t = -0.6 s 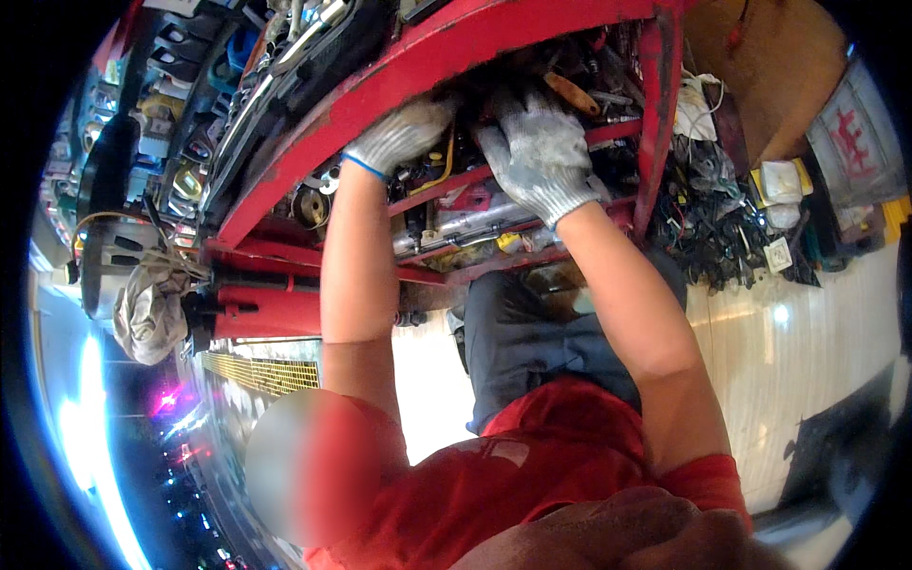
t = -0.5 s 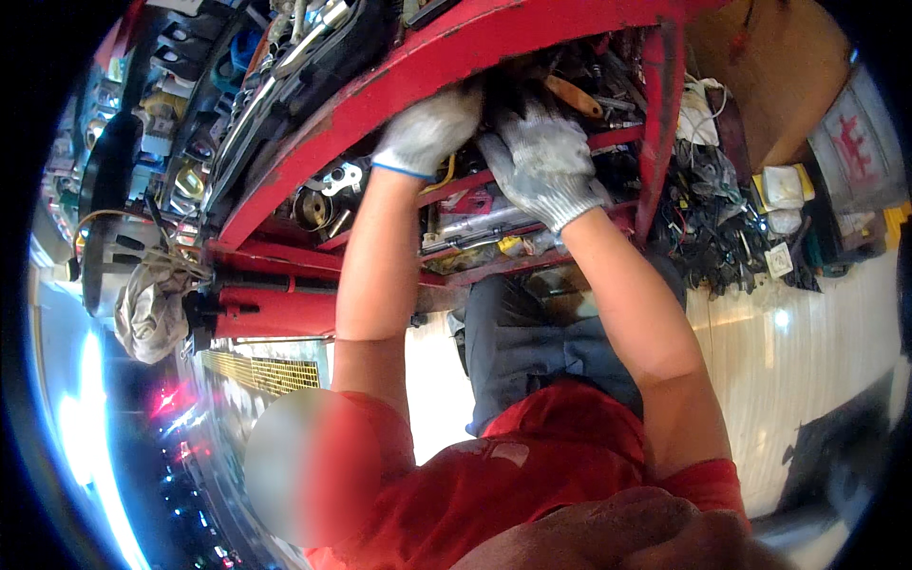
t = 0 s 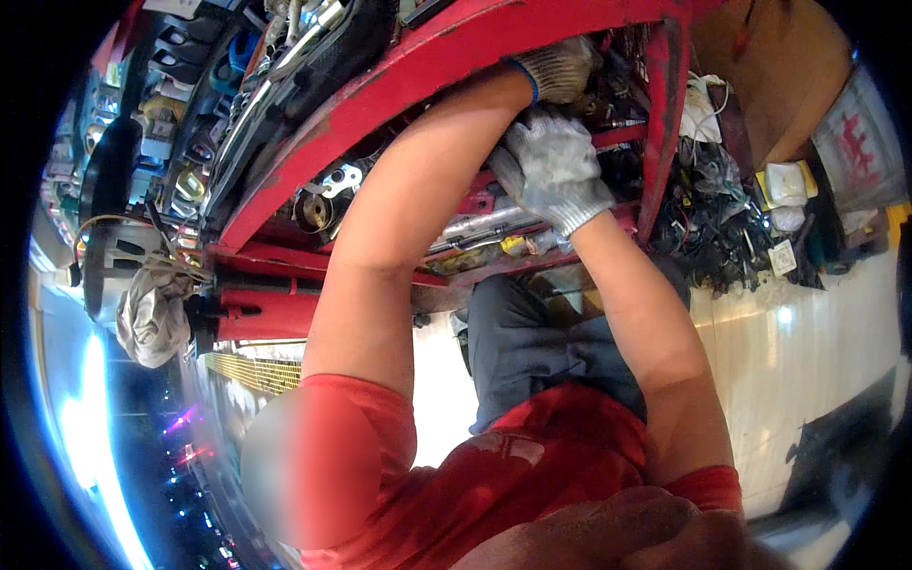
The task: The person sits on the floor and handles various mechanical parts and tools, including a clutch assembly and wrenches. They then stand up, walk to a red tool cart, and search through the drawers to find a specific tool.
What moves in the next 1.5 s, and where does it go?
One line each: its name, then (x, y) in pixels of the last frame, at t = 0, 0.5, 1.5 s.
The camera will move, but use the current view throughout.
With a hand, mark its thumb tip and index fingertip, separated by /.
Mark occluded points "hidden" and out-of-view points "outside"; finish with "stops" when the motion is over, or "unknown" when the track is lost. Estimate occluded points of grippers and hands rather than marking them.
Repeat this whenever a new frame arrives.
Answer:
left hand: (583, 95)/(584, 65) (563, 82)/(570, 64) (585, 80)/(594, 63)

